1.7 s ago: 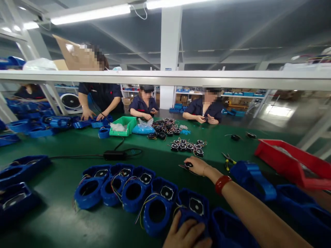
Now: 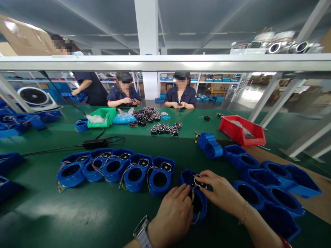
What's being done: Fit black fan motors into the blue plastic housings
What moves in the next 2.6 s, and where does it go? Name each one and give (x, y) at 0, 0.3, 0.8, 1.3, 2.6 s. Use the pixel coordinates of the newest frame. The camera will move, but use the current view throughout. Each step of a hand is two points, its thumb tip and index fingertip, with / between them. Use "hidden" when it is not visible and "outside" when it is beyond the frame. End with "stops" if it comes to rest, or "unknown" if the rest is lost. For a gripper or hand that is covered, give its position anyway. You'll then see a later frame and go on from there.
black fan motor with wires: (201, 183) (200, 186) (199, 185) (189, 177) hidden
blue plastic housing: (195, 196) (196, 198) (192, 194) (183, 189) hidden
blue plastic housing: (116, 165) (116, 165) (116, 165) (116, 165) (98, 167)
blue plastic housing: (96, 166) (96, 166) (96, 166) (96, 166) (72, 166)
left hand: (192, 206)/(193, 200) (195, 209)/(195, 203) (211, 232)/(205, 200) (156, 209)/(163, 189) (92, 176)/(91, 171)
right hand: (202, 187)/(194, 180) (202, 191)/(196, 185) (199, 197)/(192, 184) (189, 187)/(185, 176) unknown

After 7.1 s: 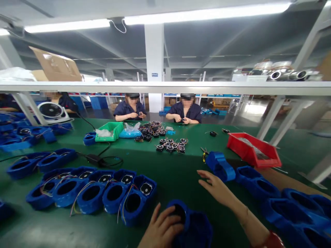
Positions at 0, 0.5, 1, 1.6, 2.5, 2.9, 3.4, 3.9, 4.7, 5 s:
black fan motor with wires: hidden (181, 148) (192, 164) (209, 187) (218, 217) (227, 212) (219, 229) (215, 237) (215, 239) (219, 243)
blue plastic housing: (189, 224) (187, 223) (185, 221) outside outside outside outside outside outside outside
right hand: (199, 179)/(196, 171) (179, 149)/(182, 146) (192, 167)/(191, 162) (212, 193)/(209, 186) (228, 230)/(217, 215) (235, 224)/(225, 207) (226, 242)/(215, 224) outside/(213, 233) outside/(211, 230) outside/(214, 233)

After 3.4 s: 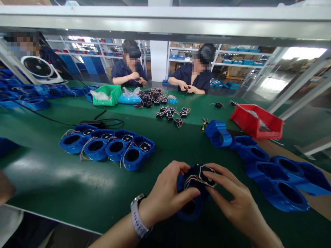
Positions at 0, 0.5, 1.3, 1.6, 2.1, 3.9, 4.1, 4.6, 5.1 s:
black fan motor with wires: (207, 176) (204, 184) (207, 189) (209, 191) (200, 184) (171, 155) (169, 153) (168, 150) (168, 150)
black fan motor with wires: hidden hidden hidden hidden hidden (197, 135) (209, 148) (226, 159) (229, 177)
blue plastic housing: (190, 195) (188, 193) (192, 194) (196, 197) (192, 195) (165, 157) (164, 158) stops
blue plastic housing: (218, 134) (218, 134) (218, 134) (218, 134) (218, 134) (218, 134) (218, 134) (208, 193) (215, 204)
left hand: (196, 188)/(189, 179) (181, 187)/(191, 187) (193, 214)/(189, 210) (201, 218)/(195, 211) (191, 221)/(191, 188) (166, 163)/(174, 158) (180, 183)/(186, 172) (220, 223)/(217, 185) (206, 183)/(199, 200)
right hand: (210, 185)/(204, 173) (203, 191)/(200, 180) (204, 190)/(199, 178) (206, 192)/(201, 180) (197, 195)/(193, 180) (197, 134)/(192, 133) (209, 151)/(205, 142) (229, 163)/(227, 152) (231, 182)/(226, 169)

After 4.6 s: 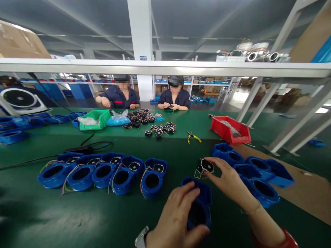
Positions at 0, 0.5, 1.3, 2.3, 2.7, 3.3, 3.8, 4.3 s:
black fan motor with wires: (134, 166) (134, 166) (134, 166) (134, 166) (134, 166) (134, 166) (107, 162) (109, 159)
black fan motor with wires: (159, 168) (159, 168) (159, 168) (159, 168) (159, 168) (159, 168) (132, 160) (132, 156)
black fan motor with wires: (207, 165) (209, 181) (206, 192) (196, 186) hidden hidden hidden (150, 165)
blue plastic housing: (127, 175) (127, 175) (127, 175) (127, 175) (127, 175) (120, 171) (100, 169) (100, 168)
blue plastic housing: (154, 178) (154, 178) (154, 178) (154, 178) (154, 178) (154, 178) (125, 167) (126, 163)
blue plastic housing: (198, 203) (198, 207) (197, 203) (190, 198) (175, 188) (164, 181) (140, 176) (143, 174)
blue plastic housing: (107, 170) (107, 170) (107, 170) (107, 170) (107, 170) (100, 165) (76, 168) (78, 166)
blue plastic housing: (84, 172) (84, 172) (84, 172) (84, 172) (84, 172) (84, 172) (47, 175) (51, 172)
left hand: (207, 228)/(199, 190) (189, 189)/(185, 208) (198, 227)/(196, 222) unknown
right hand: (208, 169)/(205, 159) (210, 185)/(205, 175) (206, 195)/(200, 186) (193, 192)/(191, 183) (176, 184)/(173, 169) (166, 178)/(154, 172) (145, 172)/(130, 167) (183, 164)/(182, 153)

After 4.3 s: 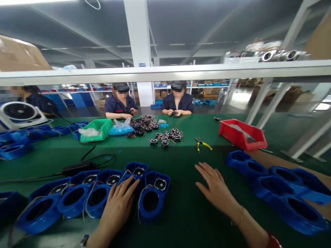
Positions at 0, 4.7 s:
blue plastic housing: (132, 181) (143, 163)
right hand: (200, 182)/(197, 167) (195, 151)/(195, 153)

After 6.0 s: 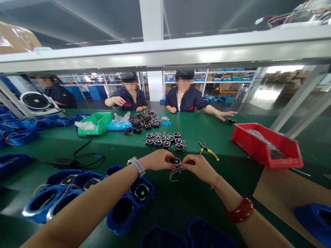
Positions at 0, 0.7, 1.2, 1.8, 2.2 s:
black fan motor with wires: (175, 162) (171, 164) (169, 164) (162, 168) (167, 176)
left hand: (176, 169)/(175, 165) (172, 168)/(173, 163) (169, 170)/(171, 165) (160, 176)/(166, 164) (163, 184)/(171, 171)
right hand: (182, 165)/(182, 166) (178, 167)/(177, 170) (182, 167)/(179, 168) (179, 168)/(177, 168) (177, 171)/(174, 173)

